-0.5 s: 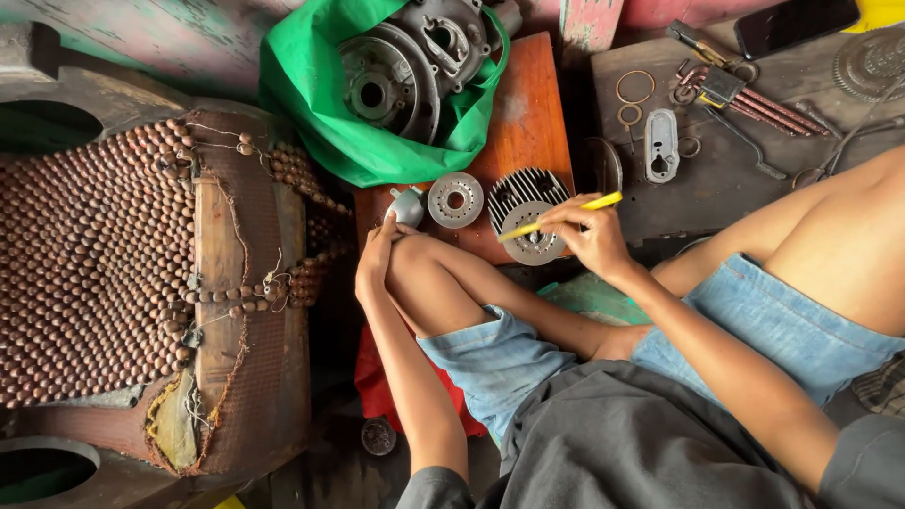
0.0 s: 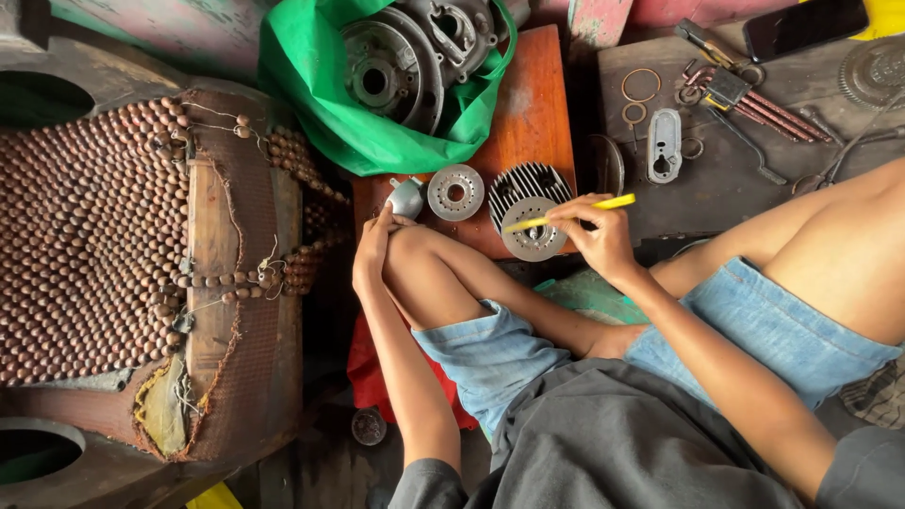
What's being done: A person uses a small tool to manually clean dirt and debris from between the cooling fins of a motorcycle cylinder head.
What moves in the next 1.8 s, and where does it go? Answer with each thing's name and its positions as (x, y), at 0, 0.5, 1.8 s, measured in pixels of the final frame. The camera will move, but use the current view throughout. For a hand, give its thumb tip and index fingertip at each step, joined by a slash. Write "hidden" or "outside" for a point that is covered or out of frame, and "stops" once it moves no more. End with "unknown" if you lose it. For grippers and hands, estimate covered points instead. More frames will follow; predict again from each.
yellow cleaning brush: (570, 212) (585, 195) (564, 216)
left hand: (390, 204)/(412, 228) (387, 207)/(404, 228) (427, 220)/(390, 185)

